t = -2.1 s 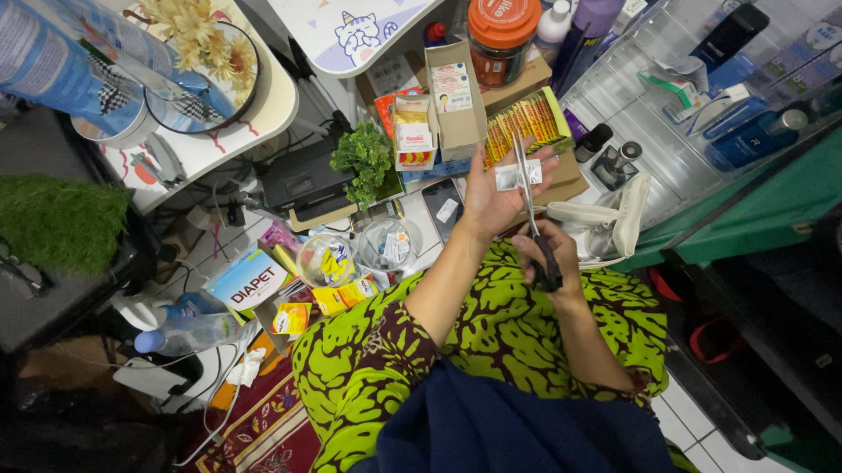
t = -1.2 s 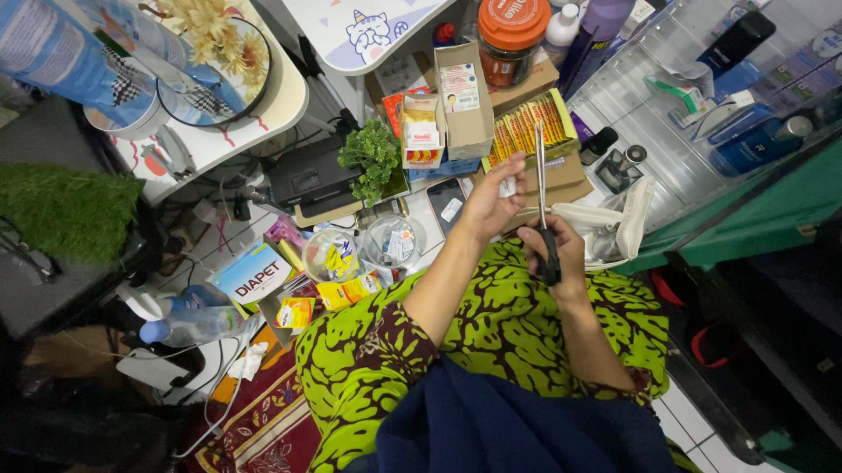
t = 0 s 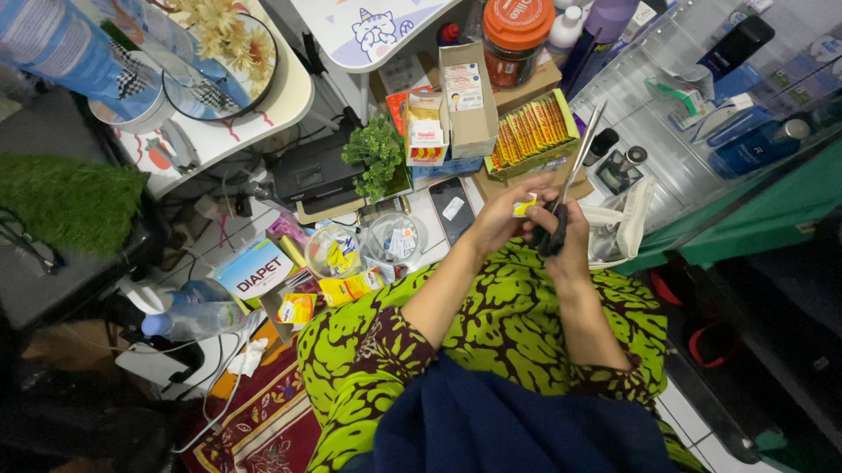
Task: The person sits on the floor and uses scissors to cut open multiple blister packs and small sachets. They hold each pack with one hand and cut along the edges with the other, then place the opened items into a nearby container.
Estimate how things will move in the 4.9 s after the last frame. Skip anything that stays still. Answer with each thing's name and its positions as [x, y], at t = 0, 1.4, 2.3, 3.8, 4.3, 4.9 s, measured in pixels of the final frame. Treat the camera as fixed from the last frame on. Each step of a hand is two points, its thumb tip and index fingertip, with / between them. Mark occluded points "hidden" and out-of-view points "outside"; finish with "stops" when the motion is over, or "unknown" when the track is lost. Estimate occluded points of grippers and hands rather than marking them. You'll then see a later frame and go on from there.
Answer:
black-handled scissors: [563, 197] [518, 98] [518, 107] [544, 125] [562, 123] [546, 123]
small silver and yellow blister piece: [524, 206] [480, 115] [472, 137] stops
white, red and yellow medicine sachet: [425, 131] [425, 131] hidden [504, 142] [514, 137] [498, 128]
white medicine sachet with barcode: hidden hidden hidden [494, 143] [486, 150] [477, 146]
left hand: [531, 193]/[551, 178] [467, 128]/[463, 104] [433, 119]/[431, 118] [490, 137]/[478, 122] [481, 143]/[477, 133] [469, 138]/[474, 130]
right hand: [534, 209]/[545, 198] [495, 112]/[512, 100] [494, 123]/[508, 114] [519, 138]/[533, 127] [531, 139]/[548, 125] [516, 135]/[534, 124]

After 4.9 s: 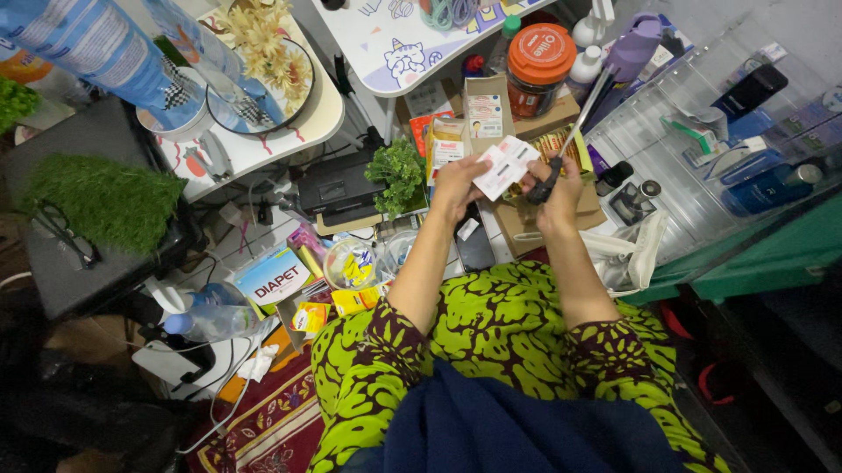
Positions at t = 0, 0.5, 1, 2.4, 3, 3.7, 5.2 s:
black-handled scissors: [562, 155] [550, 159] [535, 162] [543, 159] [529, 153] [539, 157] [521, 150]
white, red and yellow medicine sachet: [516, 156] [445, 148] [471, 159] [507, 194] [502, 196] stops
white medicine sachet with barcode: [496, 172] [438, 142] [444, 147] stops
left hand: [488, 165]/[493, 157] [436, 141]/[427, 133] [465, 155]/[455, 147] [502, 174]/[496, 172] [502, 181]/[498, 172] [498, 178]/[499, 177] [497, 174]/[497, 169]
right hand: [533, 164]/[551, 154] [523, 170]/[539, 162] [509, 172]/[528, 160] [518, 178]/[538, 162] [508, 175]/[531, 157] [511, 175]/[535, 158] [504, 179]/[526, 160]

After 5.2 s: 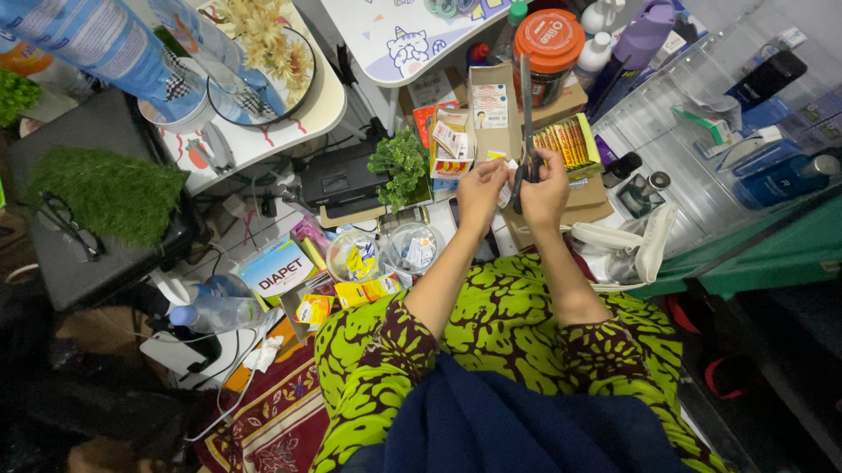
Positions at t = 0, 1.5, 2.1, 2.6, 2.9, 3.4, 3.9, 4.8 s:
black-handled scissors: [529, 142] [585, 147] [547, 155] [580, 148] [584, 148] [566, 156] [578, 152] [535, 149]
white, red and yellow medicine sachet: [507, 184] [489, 178] [507, 187] [509, 190] [521, 185] [535, 167] [527, 162] [521, 187]
gold foil blister pack: hidden hidden [498, 169] [523, 165] [531, 157] [511, 169] [490, 174] [496, 184]
left hand: [504, 166]/[504, 161] [472, 162]/[485, 157] [510, 171]/[505, 162] [511, 188]/[488, 161] [512, 172]/[511, 177] [514, 163]/[513, 160] [498, 169]/[495, 157] [513, 181]/[510, 172]
right hand: [511, 171]/[534, 152] [558, 160]/[582, 145] [523, 171]/[539, 154] [550, 162]/[570, 150] [555, 159]/[576, 146] [540, 166]/[559, 151] [554, 164]/[574, 145] [521, 178]/[540, 151]

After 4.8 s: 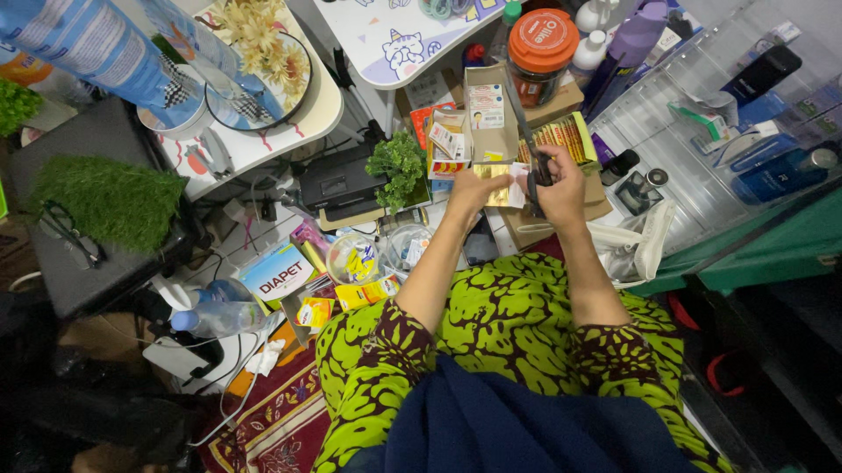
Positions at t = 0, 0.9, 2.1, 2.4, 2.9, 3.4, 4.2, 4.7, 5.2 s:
black-handled scissors: [531, 148] [540, 145] [540, 154] [538, 156] [529, 172] [525, 178] [538, 169] [517, 172] [488, 177]
white, red and yellow medicine sachet: [518, 187] [521, 192] [524, 197] [522, 198] [519, 209] [525, 224] [484, 215] stops
gold foil blister pack: [493, 184] [496, 181] [501, 181] [498, 178] [489, 174] [477, 171] [479, 173] [474, 183] [447, 185]
left hand: [510, 181]/[508, 172] [513, 180]/[508, 180] [511, 167]/[508, 178] [505, 164]/[505, 171] [498, 161]/[501, 166] [480, 156]/[482, 157] [484, 182]/[479, 166] [476, 198]/[465, 174] [446, 195]/[442, 182]
right hand: [518, 178]/[536, 150] [521, 182]/[541, 154] [523, 187]/[543, 162] [523, 195]/[542, 167] [520, 209]/[532, 178] [525, 218]/[531, 187] [525, 198]/[538, 171] [498, 189]/[507, 170] [471, 198]/[478, 176]

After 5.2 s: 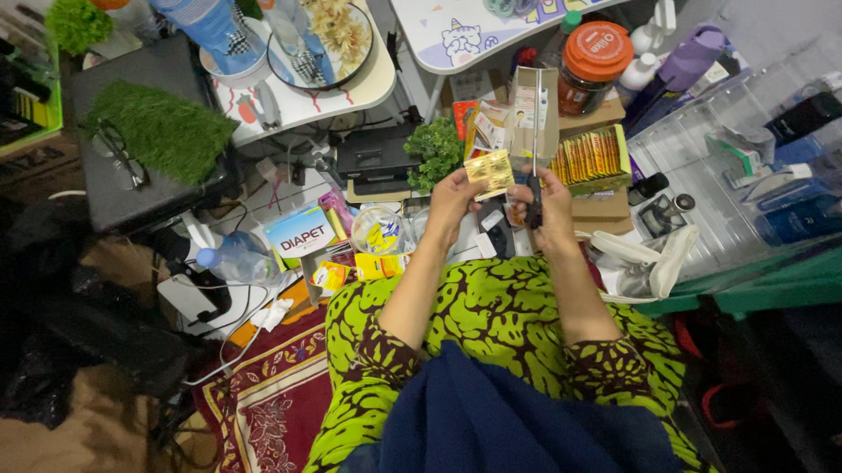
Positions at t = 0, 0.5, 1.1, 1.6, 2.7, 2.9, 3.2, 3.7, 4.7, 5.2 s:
black-handled scissors: [534, 171] [488, 200] [459, 208] [447, 213] [450, 217] [451, 217] [451, 217] [453, 217] [446, 223] [446, 224]
gold foil blister pack: [489, 173] [452, 163] [417, 159] [424, 164] [426, 168] [427, 168] [427, 168] [429, 168] [417, 179] [416, 180]
left hand: [487, 182]/[484, 170] [453, 178]/[451, 163] [418, 176]/[410, 163] [424, 181]/[414, 168] [429, 187]/[416, 164] [430, 185]/[417, 164] [431, 185]/[418, 164] [433, 186]/[420, 164] [372, 160]/[414, 146] [374, 160]/[416, 147]
right hand: [513, 189]/[523, 169] [476, 219]/[479, 205] [450, 230]/[450, 219] [438, 233]/[437, 225] [441, 237]/[441, 231] [442, 238]/[442, 230] [442, 238]/[443, 229] [443, 238]/[445, 230] [440, 245]/[441, 236] [438, 246]/[440, 238]

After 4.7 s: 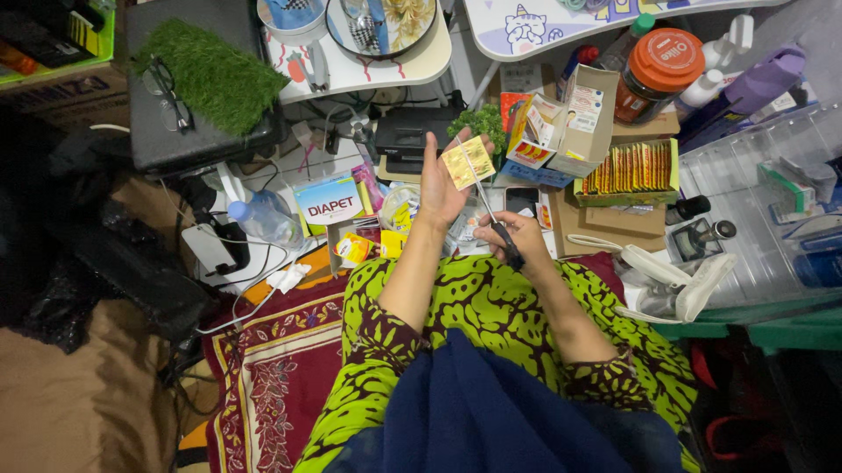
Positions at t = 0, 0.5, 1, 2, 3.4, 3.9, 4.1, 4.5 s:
black-handled scissors: [489, 212] [489, 212] [490, 210] [505, 172] [468, 216] [442, 222] [435, 223] [429, 226]
gold foil blister pack: [467, 163] [466, 164] [466, 167] [467, 183] [434, 171] [418, 182] [413, 185] [409, 189]
left hand: [426, 137]/[470, 129] [427, 137]/[471, 130] [438, 142]/[470, 135] [450, 161]/[463, 149] [426, 177]/[422, 166] [410, 185]/[407, 178] [405, 189]/[403, 180] [400, 193]/[396, 186]
right hand: [480, 232]/[481, 224] [478, 233]/[480, 226] [480, 230]/[481, 224] [484, 192]/[496, 177] [459, 235]/[464, 230] [436, 240]/[440, 240] [428, 240]/[432, 240] [421, 242]/[427, 240]

